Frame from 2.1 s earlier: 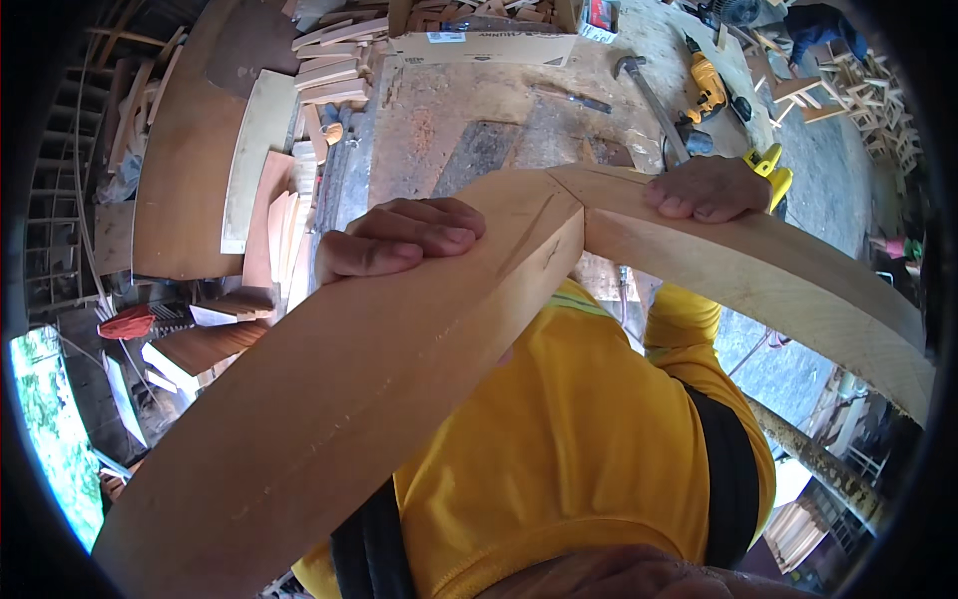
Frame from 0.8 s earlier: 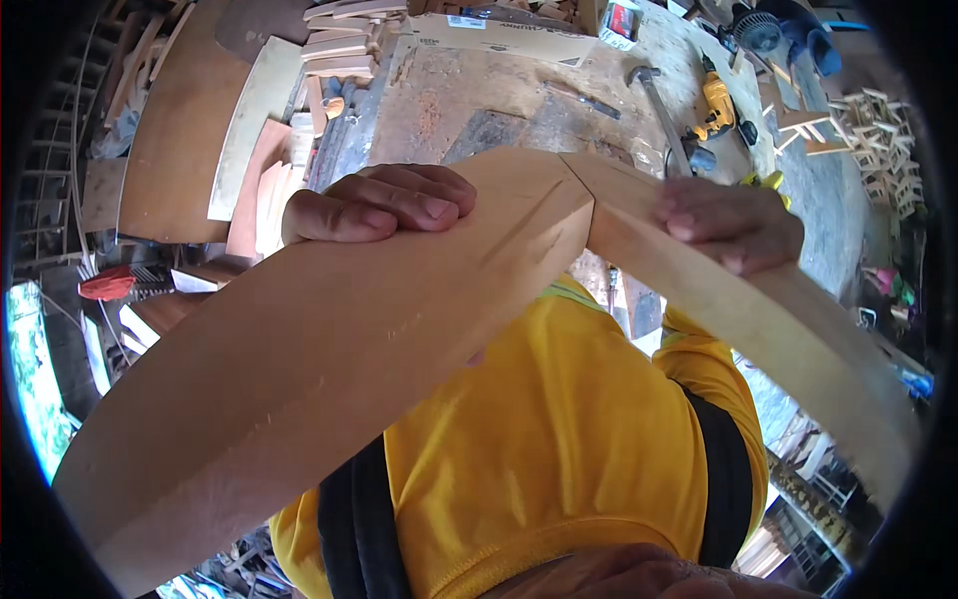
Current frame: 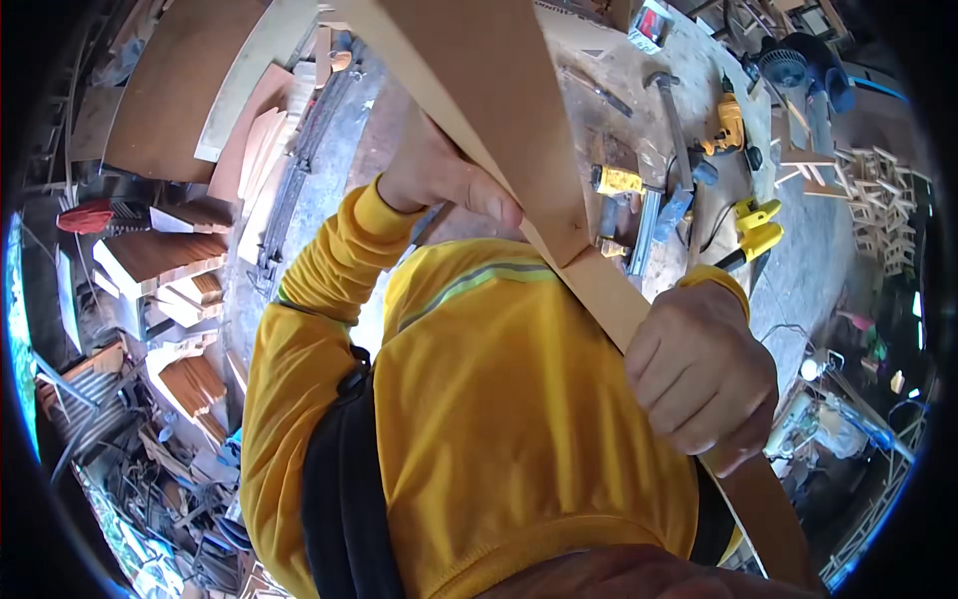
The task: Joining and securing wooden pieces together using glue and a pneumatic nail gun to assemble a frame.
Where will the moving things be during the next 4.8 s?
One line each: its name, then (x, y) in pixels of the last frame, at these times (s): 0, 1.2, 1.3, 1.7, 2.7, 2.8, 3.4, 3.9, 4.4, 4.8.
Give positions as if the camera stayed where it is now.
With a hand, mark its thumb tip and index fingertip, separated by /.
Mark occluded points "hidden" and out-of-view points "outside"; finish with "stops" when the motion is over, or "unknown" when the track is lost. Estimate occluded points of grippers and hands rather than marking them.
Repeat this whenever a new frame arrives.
V-shaped joined wooden frame piece: (569, 255) (543, 248) (561, 235) (552, 151) (587, 225) (593, 231) (552, 267) (544, 267) (546, 261) (552, 251)
left hand: (504, 238)/(523, 117) (438, 235)/(494, 118) (420, 212)/(470, 104) (390, 62)/(399, 10) (393, 328)/(423, 161) (387, 357)/(435, 218) (631, 142)/(700, 171) (722, 175)/(731, 212) (681, 124)/(714, 171) (618, 127)/(651, 144)
right hand: (723, 475)/(705, 416) (736, 457)/(684, 419) (743, 356)/(693, 310) (540, 228)/(563, 169) (610, 222)/(602, 194) (621, 222)/(606, 197) (595, 244)/(564, 234) (569, 258)/(556, 240) (561, 251)/(559, 230) (547, 229)/(553, 210)

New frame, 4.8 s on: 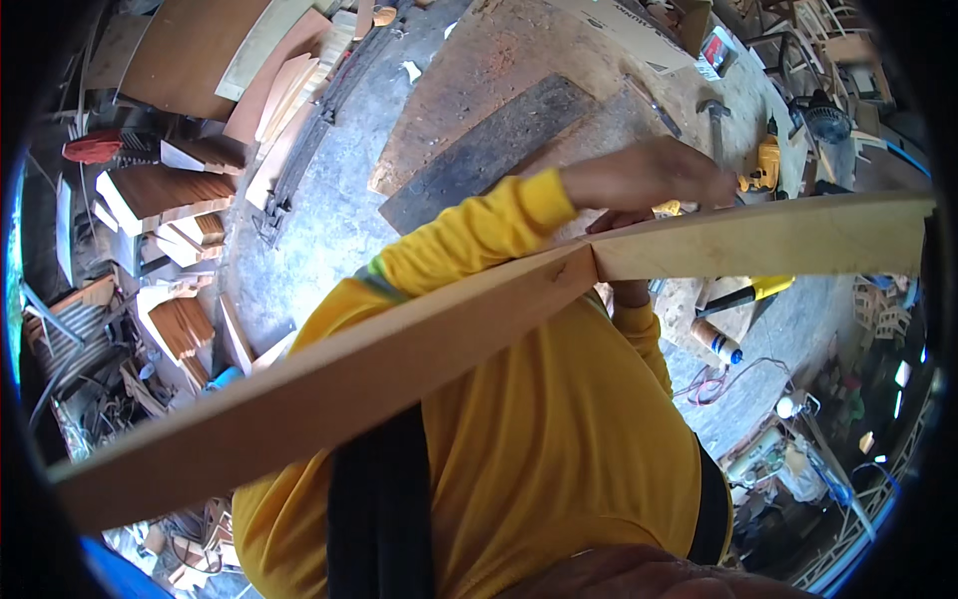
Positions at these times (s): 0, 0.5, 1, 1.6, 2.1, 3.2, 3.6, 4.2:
V-shaped joined wooden frame piece: (591, 261) (565, 183) (528, 185) (505, 182) (496, 179) (496, 176) (494, 174) (519, 203)
left hand: (716, 186)/(728, 201) (544, 173)/(510, 137) (519, 162)/(500, 152) (510, 122)/(501, 94) (506, 121)/(496, 93) (495, 151)/(486, 114) (489, 142)/(485, 113) (520, 229)/(570, 182)
right hand: (592, 238)/(601, 221) (560, 211)/(578, 198) (530, 208)/(532, 206) (514, 203)/(522, 209) (535, 161)/(540, 167) (482, 212)/(493, 205) (484, 220)/(496, 213) (519, 236)/(540, 245)

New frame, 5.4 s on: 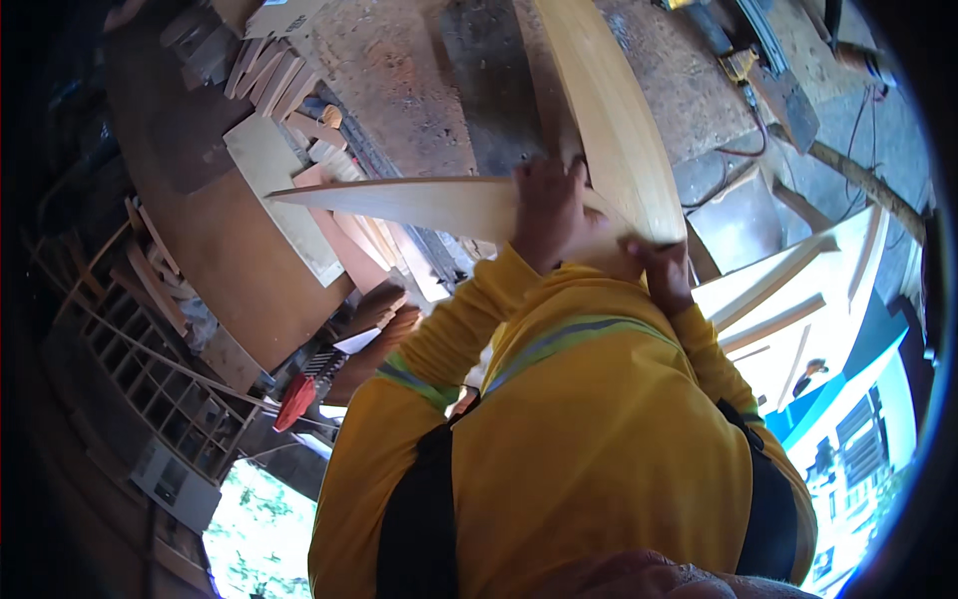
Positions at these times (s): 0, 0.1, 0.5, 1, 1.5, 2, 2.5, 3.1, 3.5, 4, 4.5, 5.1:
V-shaped joined wooden frame piece: (596, 202) (601, 211) (529, 170) (505, 145) (516, 140) (514, 140) (505, 143) (517, 134) (506, 140) (520, 139) (519, 136) (527, 139)
left hand: (601, 215)/(579, 169) (612, 232)/(591, 188) (546, 193)/(491, 164) (542, 131)/(503, 85) (523, 114)/(510, 84) (496, 91)/(469, 70) (474, 145)/(449, 151) (483, 148)/(481, 150) (477, 146)/(459, 143) (474, 139)/(439, 143) (476, 134)/(441, 142) (471, 125)/(438, 141)
right hand: (634, 245)/(628, 241) (647, 263)/(643, 250) (599, 177)/(606, 126) (551, 131)/(559, 97) (550, 124)/(568, 102) (552, 130)/(573, 111) (442, 95)/(425, 50) (394, 135)/(390, 65) (376, 139)/(374, 81) (553, 98)/(563, 76) (554, 138)/(546, 116) (558, 132)/(551, 109)

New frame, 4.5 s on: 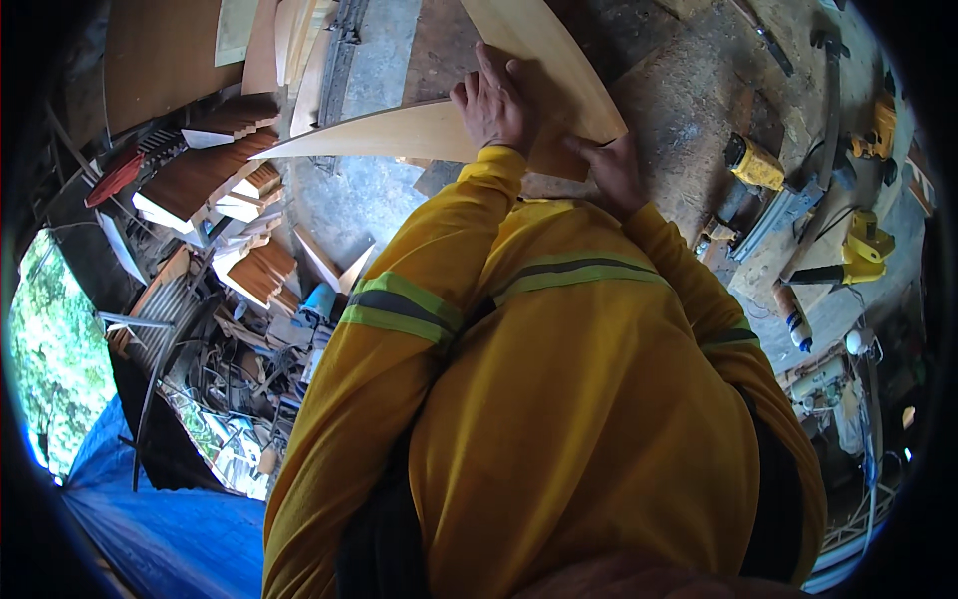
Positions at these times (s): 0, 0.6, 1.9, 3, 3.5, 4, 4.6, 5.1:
V-shaped joined wooden frame piece: (542, 108) (541, 114) (532, 112) (561, 124) (501, 101) (513, 111) (507, 100) (507, 101)
left hand: (513, 71)/(477, 46) (518, 62)/(476, 42) (573, 167)/(609, 124) (579, 142)/(621, 104) (529, 70)/(489, 29) (542, 73)/(500, 35) (534, 64)/(484, 28) (540, 80)/(492, 39)
right hand: (566, 139)/(574, 115) (568, 133)/(580, 113) outside (602, 125)/(621, 101) (558, 105)/(582, 91) (556, 131)/(578, 105) (559, 106)/(568, 95) (554, 127)/(574, 113)

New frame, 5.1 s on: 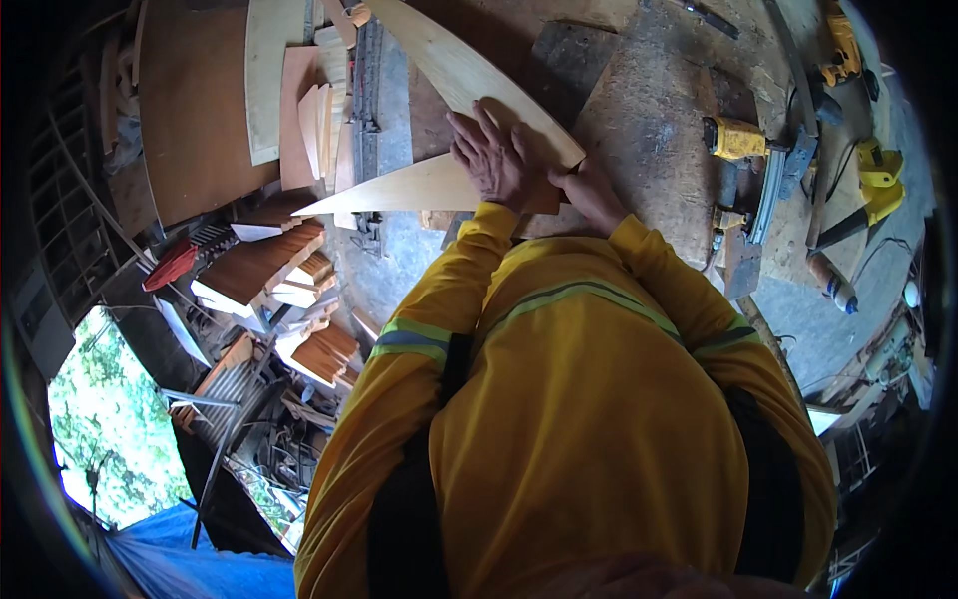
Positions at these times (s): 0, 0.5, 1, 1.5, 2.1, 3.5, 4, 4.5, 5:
V-shaped joined wooden frame piece: (501, 157) (514, 163) (516, 160) (516, 160) (518, 156) (538, 157) (532, 166) (488, 189) (521, 174)
left hand: (521, 131)/(472, 107) (546, 143)/(498, 109) (541, 142)/(499, 113) (498, 165)/(457, 153) (500, 158)/(452, 154) (529, 169)/(486, 155) (586, 205)/(525, 137) (521, 245)/(435, 143) (568, 206)/(495, 138)
right hand: (549, 169)/(566, 152) (563, 200)/(567, 175) (524, 123)/(535, 79) (508, 108)/(524, 70) (517, 139)/(524, 68) (532, 96)/(555, 82) (602, 155)/(594, 134) (541, 161)/(524, 137) (584, 121)/(571, 90)

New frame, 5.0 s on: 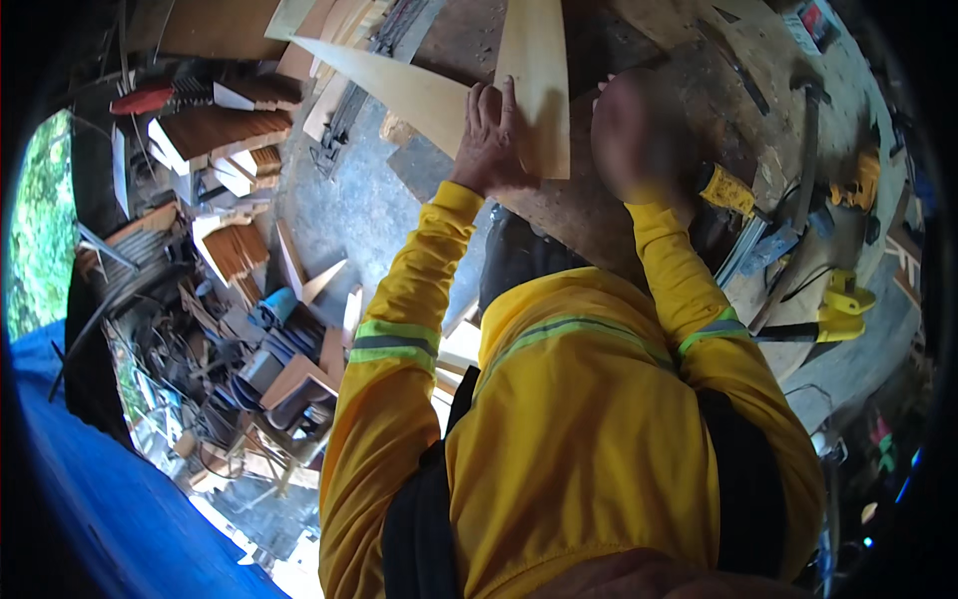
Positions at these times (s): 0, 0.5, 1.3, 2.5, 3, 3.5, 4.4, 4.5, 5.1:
V-shaped joined wooden frame piece: (512, 120) (515, 114) (506, 125) (510, 136) stops
left hand: (539, 176)/(507, 74) (480, 84)/(437, 69) (471, 95)/(454, 93) (471, 95)/(457, 88) (454, 91)/(420, 70) (461, 85)/(439, 62) (467, 82)/(453, 69) (474, 84)/(462, 72) (478, 88)/(467, 70)
right hand: (596, 109)/(600, 77) (528, 88)/(531, 56) (535, 85)/(556, 56) (495, 93)/(491, 86) (510, 124)/(503, 57) (507, 119)/(573, 55) (550, 169)/(610, 143) (536, 186)/(568, 171) (528, 190)/(541, 180)

